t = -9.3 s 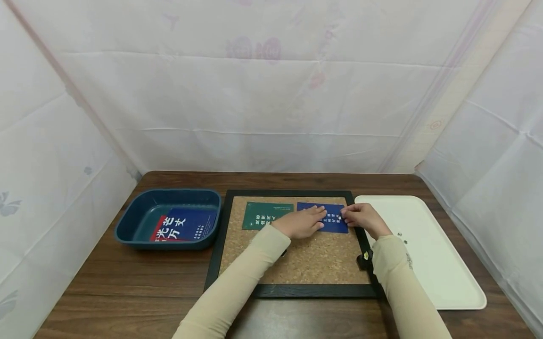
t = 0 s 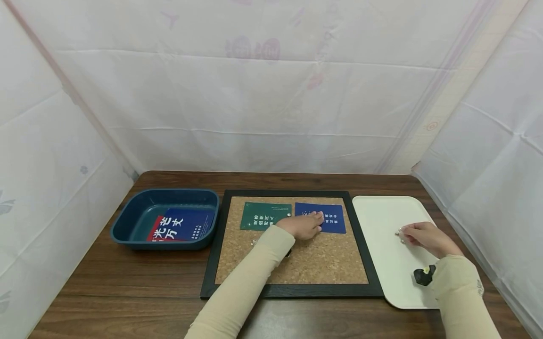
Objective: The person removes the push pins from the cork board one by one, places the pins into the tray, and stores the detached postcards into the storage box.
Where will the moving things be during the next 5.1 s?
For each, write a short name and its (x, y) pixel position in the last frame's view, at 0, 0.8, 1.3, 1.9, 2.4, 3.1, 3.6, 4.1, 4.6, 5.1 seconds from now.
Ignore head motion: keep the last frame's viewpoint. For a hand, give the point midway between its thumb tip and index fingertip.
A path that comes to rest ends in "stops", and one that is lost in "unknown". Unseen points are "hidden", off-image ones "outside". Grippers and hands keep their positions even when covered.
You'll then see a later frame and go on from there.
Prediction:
right hand: (397, 234) (400, 238) (399, 239) (399, 239) (398, 239) (399, 240) (398, 234) (388, 221) (372, 213) (357, 210)

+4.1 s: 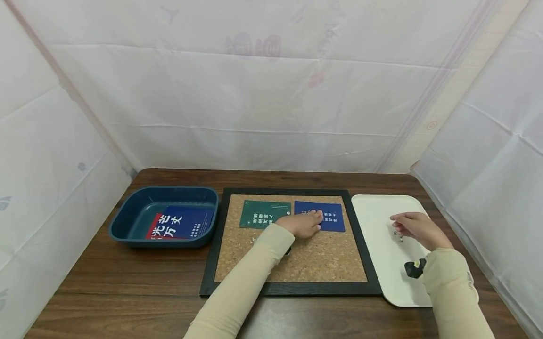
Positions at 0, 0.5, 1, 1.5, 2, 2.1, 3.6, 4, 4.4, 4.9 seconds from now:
right hand: (387, 220) (372, 212) (357, 209) (347, 210) (343, 209) (342, 209) (340, 208) (338, 209) (336, 209) (333, 213)

